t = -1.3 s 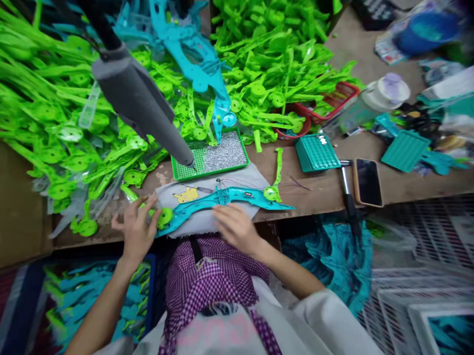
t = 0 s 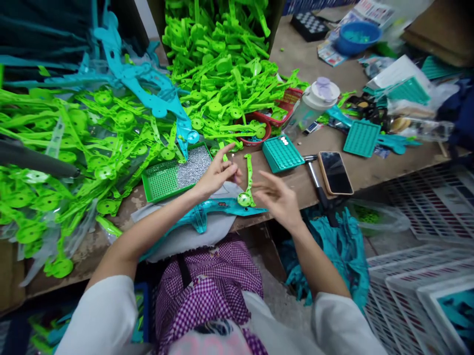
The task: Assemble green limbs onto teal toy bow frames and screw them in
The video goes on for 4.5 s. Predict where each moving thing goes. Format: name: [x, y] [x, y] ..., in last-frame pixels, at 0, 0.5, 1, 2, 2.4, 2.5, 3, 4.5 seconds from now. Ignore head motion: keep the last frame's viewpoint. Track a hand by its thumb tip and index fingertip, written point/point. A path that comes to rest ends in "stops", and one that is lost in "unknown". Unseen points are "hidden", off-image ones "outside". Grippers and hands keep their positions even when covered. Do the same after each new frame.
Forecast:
thin dark cord: [256, 186] [247, 184] [249, 179] [249, 176] [251, 172] [253, 170] [252, 168] [251, 167]
left hand: [242, 166]/[238, 145] [237, 185]/[242, 185] [211, 177]/[216, 171] [246, 179]/[247, 180] [249, 175]/[249, 177] [252, 172]/[250, 174] [251, 186]/[249, 167] [251, 187]/[252, 170]
right hand: [251, 191]/[252, 173] [249, 182]/[253, 184] [250, 177]/[253, 181] [248, 178]/[249, 183] [251, 174]/[252, 177] [253, 171]/[255, 174] [251, 167]/[253, 170] [244, 170]/[252, 168]

